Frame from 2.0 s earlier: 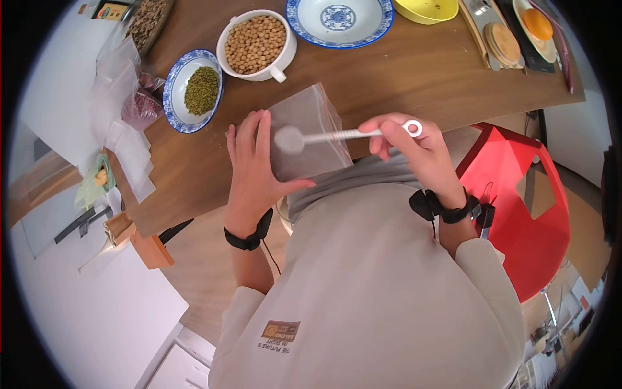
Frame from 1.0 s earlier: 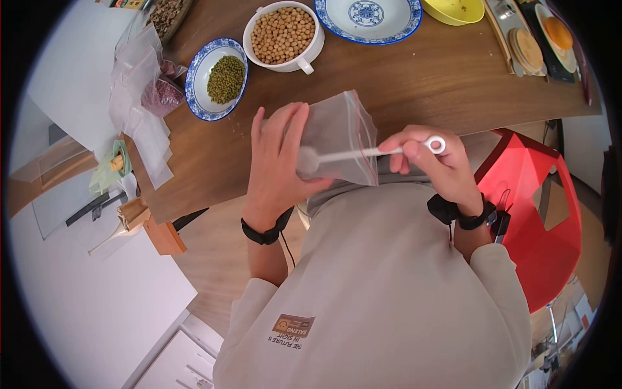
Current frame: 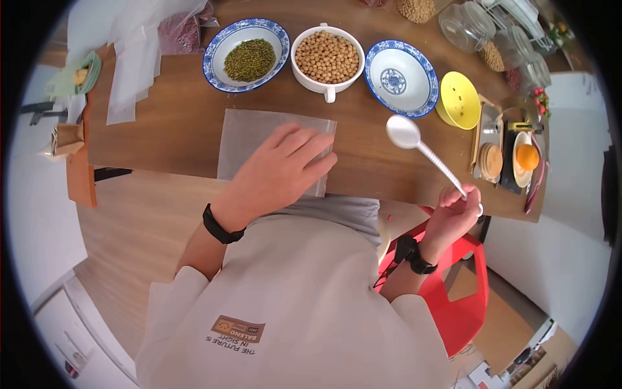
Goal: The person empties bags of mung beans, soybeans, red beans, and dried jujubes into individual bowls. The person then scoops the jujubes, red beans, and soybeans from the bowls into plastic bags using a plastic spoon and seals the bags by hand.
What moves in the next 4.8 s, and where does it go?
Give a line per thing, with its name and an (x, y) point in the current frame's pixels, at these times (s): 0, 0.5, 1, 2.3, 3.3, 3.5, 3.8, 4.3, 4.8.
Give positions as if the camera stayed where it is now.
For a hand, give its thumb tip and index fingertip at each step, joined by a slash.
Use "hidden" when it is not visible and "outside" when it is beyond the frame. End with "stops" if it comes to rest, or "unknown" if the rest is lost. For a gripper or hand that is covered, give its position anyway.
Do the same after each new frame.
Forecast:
white plastic spoon: (432, 158) (406, 103) stops
clear zip plastic bag: (275, 149) (258, 144) (238, 147) (214, 152) (267, 130) (275, 127) (279, 127) (296, 150) (294, 158)
white two-handled bowl of soybeans: (328, 59) (328, 59) (328, 59) (322, 79) (365, 136) stops
left hand: (310, 170)/(327, 158) (306, 176)/(306, 167) (270, 171)/(268, 169) (248, 178)/(244, 169) (271, 158)/(284, 156) (275, 155)/(287, 151) (277, 152)/(289, 148) (310, 180)/(325, 178) (287, 203)/(287, 122)
right hand: (471, 190)/(456, 185) (424, 144)/(433, 126) (442, 179)/(452, 167) (313, 143)/(310, 124) (398, 162)/(411, 137) (402, 162)/(409, 134) (403, 160)/(411, 134) (337, 224)/(348, 193) (326, 203)/(328, 192)

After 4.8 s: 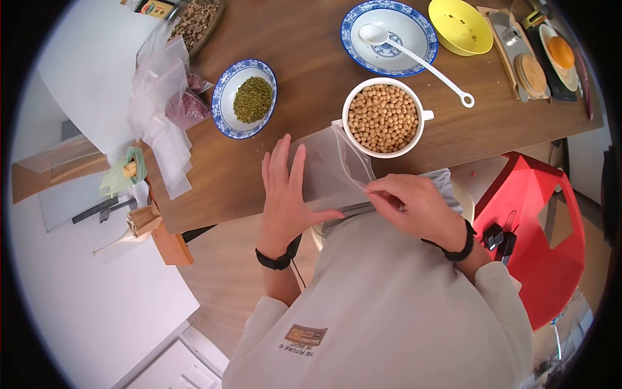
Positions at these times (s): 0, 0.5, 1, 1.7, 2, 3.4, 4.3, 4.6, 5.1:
clear zip plastic bag: (326, 170) (322, 171) (327, 179) (325, 180) (319, 177) (305, 162) (315, 160) (319, 153) (323, 151)
left hand: (343, 211)/(300, 143) (340, 206)/(297, 143) (327, 203)/(305, 148) (351, 216)/(327, 146) (347, 212)/(323, 141) (331, 184)/(296, 119) (343, 184)/(312, 121) (347, 183)/(313, 115) (362, 190)/(315, 112)
right hand: (374, 200)/(370, 189) (363, 195)/(356, 180) (365, 204)/(348, 181) (371, 213)/(343, 173) (370, 226)/(343, 192) (573, 216)/(565, 195) (541, 122)/(535, 104) (447, 111)/(454, 73) (455, 59)/(427, 57)

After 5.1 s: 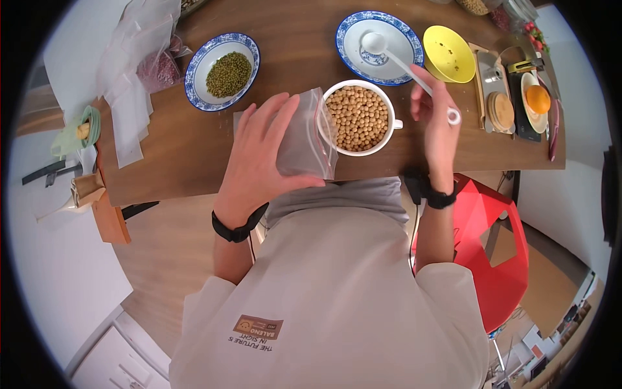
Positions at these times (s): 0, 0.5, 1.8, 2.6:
white plastic spoon: (408, 71) (406, 152) (411, 154) (380, 165)
left hand: (323, 181)/(297, 97) (326, 176)/(301, 95) (322, 168)/(306, 93) (325, 177)/(300, 91)
right hand: (439, 81)/(411, 73) (418, 191)/(417, 166) (418, 191)/(416, 176) (402, 193)/(394, 177)

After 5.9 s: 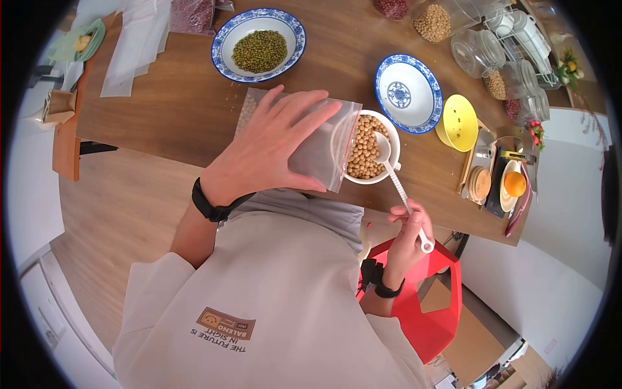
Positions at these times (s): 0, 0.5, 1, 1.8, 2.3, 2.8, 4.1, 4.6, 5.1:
white plastic spoon: (398, 187) (357, 198) (398, 187) (354, 195) (394, 188) (374, 193) (359, 196) (396, 187) (392, 193)
right hand: (414, 212)/(405, 200) (375, 230)/(371, 215) (410, 214)/(404, 203) (363, 229)/(363, 213) (407, 212)/(401, 200) (402, 226)/(390, 211) (383, 225)/(376, 211) (406, 212)/(402, 201) (421, 227)/(406, 210)

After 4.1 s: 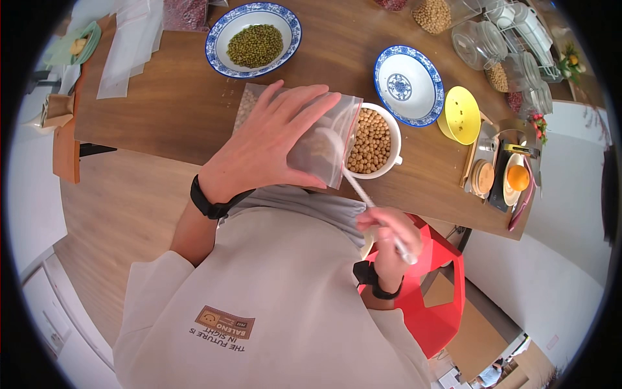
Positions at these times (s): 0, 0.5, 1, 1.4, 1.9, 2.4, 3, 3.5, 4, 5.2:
white plastic spoon: (360, 192) (398, 182) (393, 188) (393, 192) (400, 184) (371, 203) (405, 194) (379, 207) (412, 197) (372, 210)
clear zip plastic bag: hidden hidden (302, 137) (306, 138) (320, 133) (323, 134) (327, 138) (328, 139) (337, 142) (337, 137)
right hand: (385, 221)/(377, 207) (408, 208)/(404, 196) (423, 223)/(408, 206) (399, 227)/(394, 213) (421, 208)/(410, 195) (370, 232)/(377, 216) (405, 212)/(405, 198) (376, 231)/(382, 213) (408, 214)/(414, 203) (368, 238)/(378, 222)

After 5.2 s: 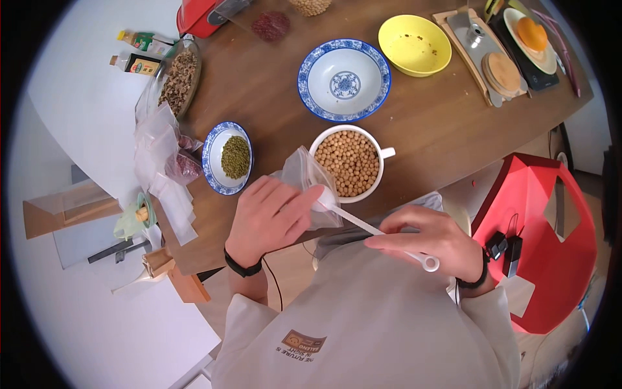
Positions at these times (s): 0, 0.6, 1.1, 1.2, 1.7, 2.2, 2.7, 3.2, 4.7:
white plastic spoon: (369, 229) (400, 194) (399, 185) (399, 182) (340, 232) (382, 187) (369, 209) (392, 183) (325, 234)
clear zip plastic bag: (301, 193) (293, 208) (287, 211) (283, 209) (274, 211) (277, 206) (278, 207) (273, 211) (280, 224)
left hand: (300, 207)/(318, 186) (298, 207)/(303, 200) (298, 205)/(309, 200) (296, 201)/(306, 199) (283, 203)/(295, 209) (287, 200)/(299, 203) (293, 201)/(296, 203) (287, 206)/(290, 205) (280, 219)/(284, 220)
right hand: (389, 253)/(374, 240) (412, 217)/(407, 202) (416, 203)/(410, 191) (432, 203)/(422, 188) (354, 252)/(335, 244) (400, 208)/(393, 199) (395, 232)/(387, 219) (409, 209)/(402, 200) (342, 246)/(324, 238)

